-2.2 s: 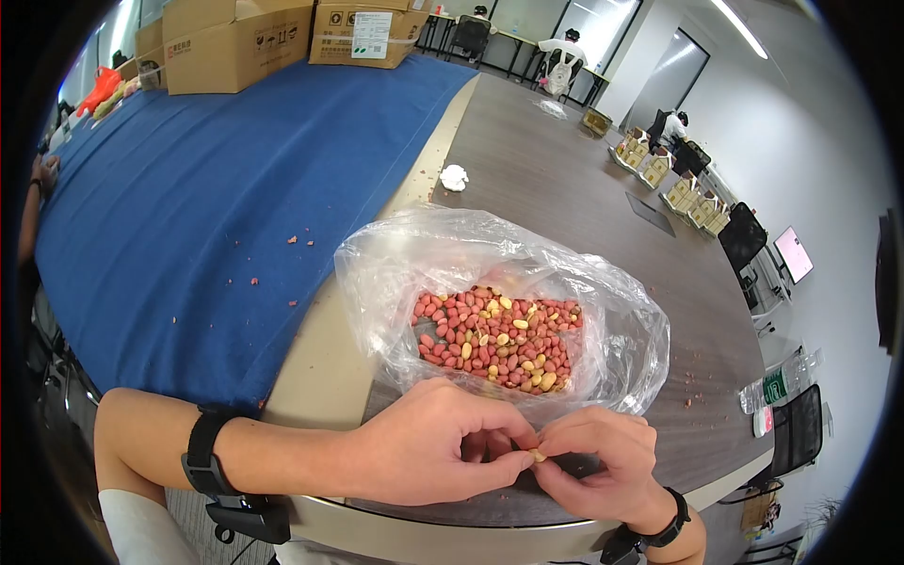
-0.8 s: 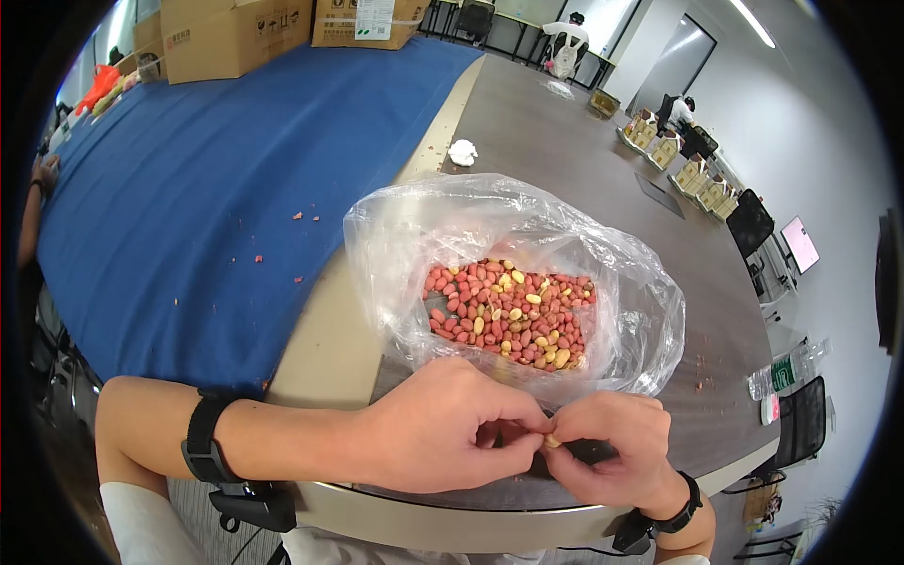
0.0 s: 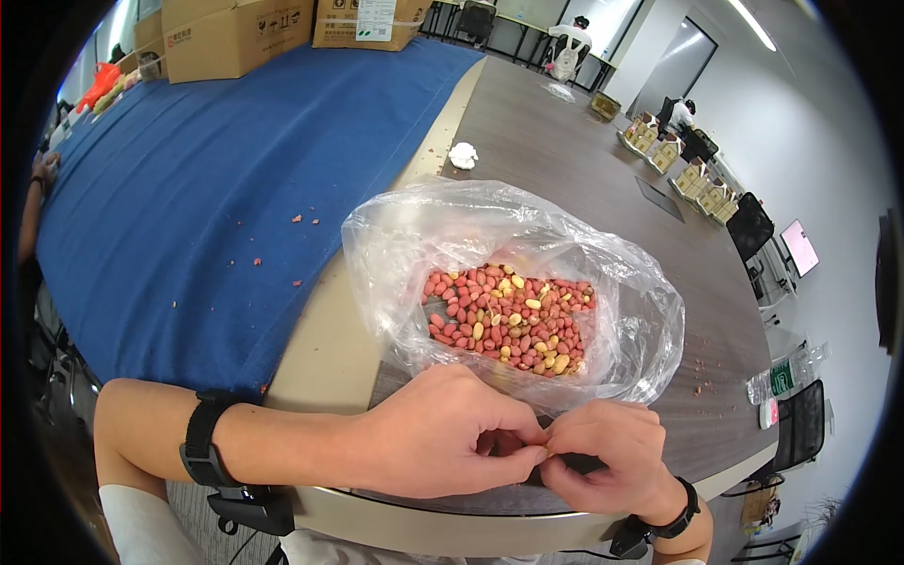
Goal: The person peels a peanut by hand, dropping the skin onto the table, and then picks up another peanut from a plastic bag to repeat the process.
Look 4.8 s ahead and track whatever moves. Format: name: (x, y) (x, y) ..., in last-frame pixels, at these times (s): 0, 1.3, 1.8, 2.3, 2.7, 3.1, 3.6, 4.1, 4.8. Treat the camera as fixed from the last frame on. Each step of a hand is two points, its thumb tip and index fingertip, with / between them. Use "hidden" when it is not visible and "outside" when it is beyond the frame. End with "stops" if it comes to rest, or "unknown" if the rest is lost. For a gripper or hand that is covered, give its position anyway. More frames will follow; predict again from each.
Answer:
left hand: (530, 456)/(538, 442) (526, 443)/(529, 438) (535, 449)/(541, 437) (525, 446)/(538, 435) (538, 437)/(550, 431) (544, 450)/(554, 433) (535, 451)/(545, 438) (533, 452)/(540, 444) (540, 449)/(541, 439)

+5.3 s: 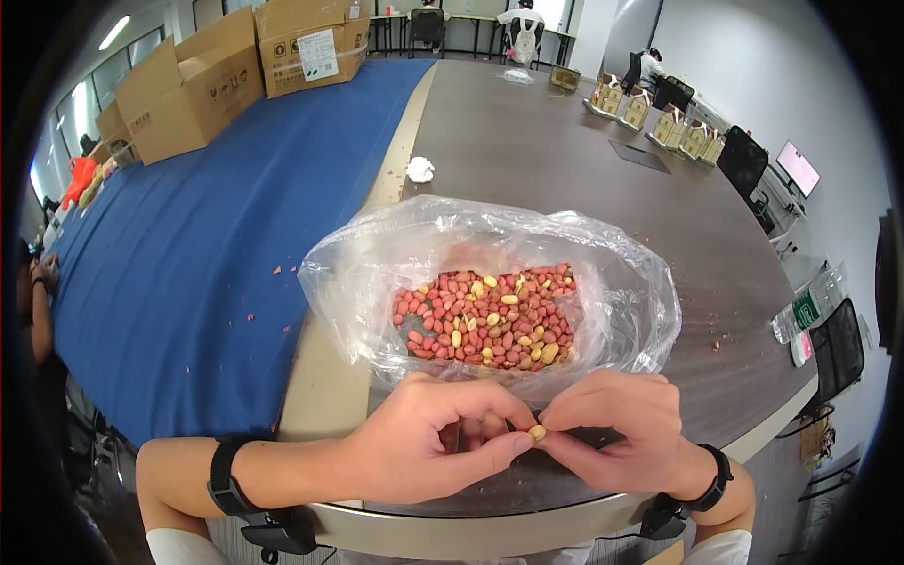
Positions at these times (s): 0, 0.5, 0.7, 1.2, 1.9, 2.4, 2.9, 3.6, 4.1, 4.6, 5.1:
left hand: (520, 440)/(524, 430) (517, 439)/(528, 428) (518, 438)/(527, 431) (512, 432)/(520, 431) (513, 438)/(524, 433) (509, 438)/(509, 443) (512, 439)/(513, 441) (505, 443)/(520, 441) (510, 448)/(518, 440) (519, 454)/(520, 443) (518, 443)/(525, 430)
right hand: (542, 428)/(548, 419) (539, 428)/(531, 413) (543, 428)/(529, 414) (543, 427)/(524, 410) (543, 428)/(525, 412) (542, 429)/(525, 414) (544, 426)/(527, 416) (543, 431)/(528, 423) (534, 434)/(529, 421) (541, 440)/(539, 426) (540, 429)/(529, 414)

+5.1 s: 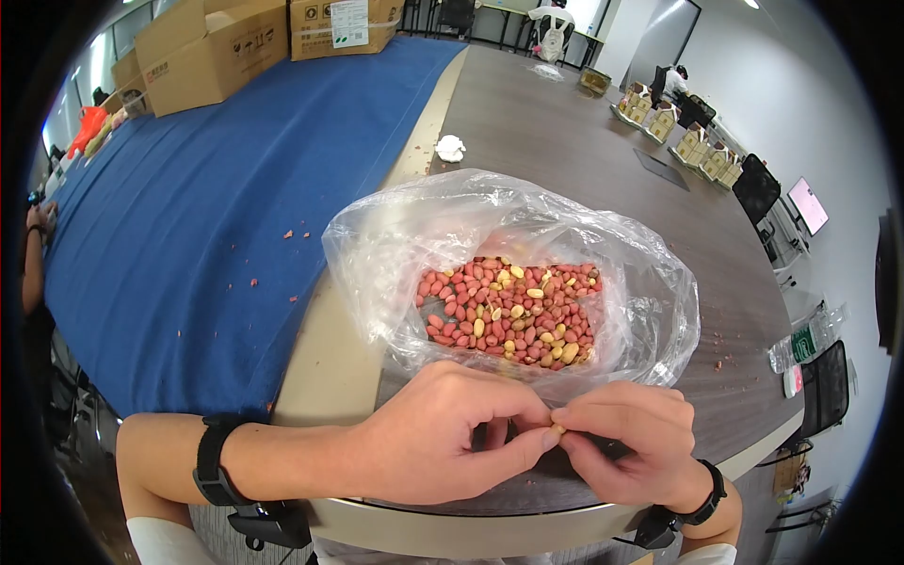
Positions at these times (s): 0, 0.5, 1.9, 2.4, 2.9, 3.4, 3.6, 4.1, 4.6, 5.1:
left hand: (545, 444)/(551, 430) (542, 429)/(553, 417) (537, 455)/(534, 440) (535, 463)/(547, 436) (532, 468)/(540, 450) (538, 473)/(540, 453) (537, 470)/(541, 453) (534, 470)/(535, 454) stops
right hand: (564, 430)/(560, 414) (569, 425)/(565, 407) (607, 355)/(597, 324) (614, 345)/(600, 321) (617, 354)/(605, 312) (614, 331)/(609, 286) (599, 328)/(583, 289) (605, 322)/(597, 297) (596, 331)/(592, 307) (599, 337)/(592, 307)

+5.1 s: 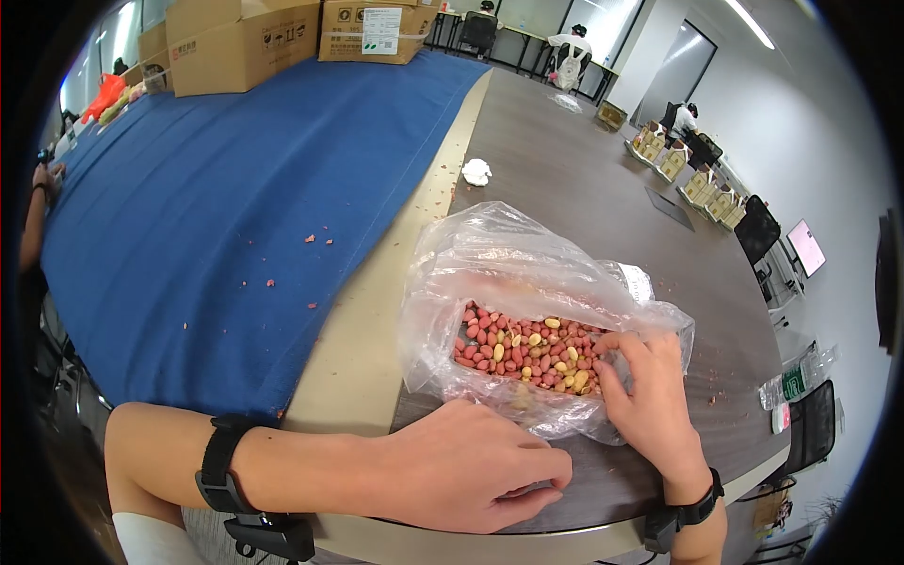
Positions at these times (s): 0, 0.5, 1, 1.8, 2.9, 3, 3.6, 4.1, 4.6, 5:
red-skinned peanut: hidden hidden hidden (595, 366) (585, 438) (581, 444) (572, 459) (571, 459) (579, 455) (579, 458)
left hand: (541, 492)/(546, 479) (541, 494)/(548, 481) (539, 496)/(547, 484) (538, 496)/(547, 485) (554, 451)/(564, 430) (555, 453)/(566, 435) (555, 470)/(557, 458) (548, 467)/(555, 456) (556, 467)/(564, 454) (558, 470)/(566, 456)
right hand: (609, 368)/(605, 339) (607, 367)/(605, 343) (607, 366)/(610, 348) (603, 371)/(604, 357) (588, 435)/(595, 425) (584, 443)/(591, 431) (570, 462)/(578, 453) (567, 459)/(573, 444) stops

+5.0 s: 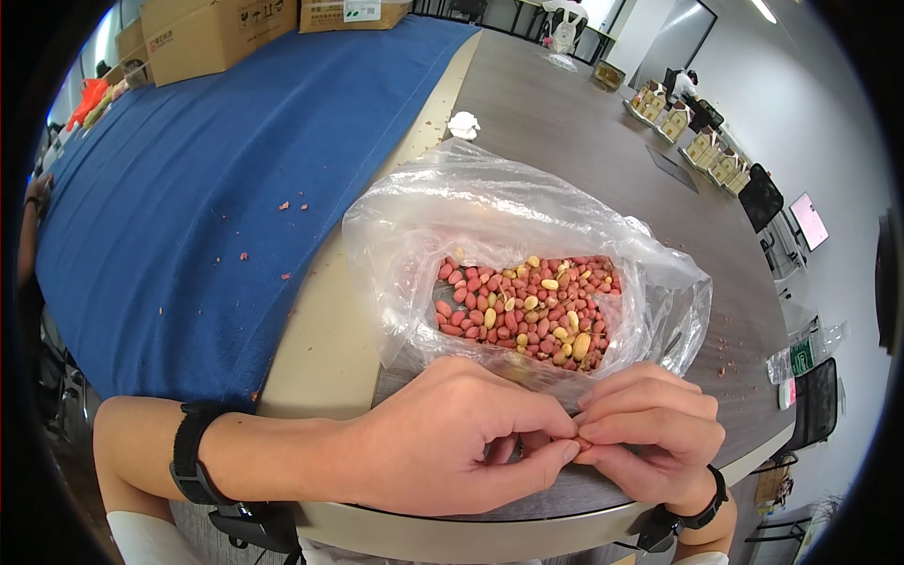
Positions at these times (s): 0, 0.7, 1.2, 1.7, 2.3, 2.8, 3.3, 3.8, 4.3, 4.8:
red-skinned peanut: (582, 442) (580, 440) (586, 435) (584, 422) (577, 428) (573, 431) (576, 431) (573, 438) stops
left hand: (557, 457)/(568, 440) (554, 451)/(564, 439) (561, 446)/(575, 429) (566, 438)/(586, 419) (554, 436)/(563, 421) (545, 441)/(552, 427) (554, 447)/(567, 423) (549, 452)/(563, 432) (550, 446)/(561, 428) (556, 450)/(566, 432)
right hand: (566, 447)/(582, 425) (565, 446)/(582, 424) (576, 435)/(593, 416) (577, 422)/(590, 411) (572, 423)/(586, 415) (569, 429)/(581, 415) stops

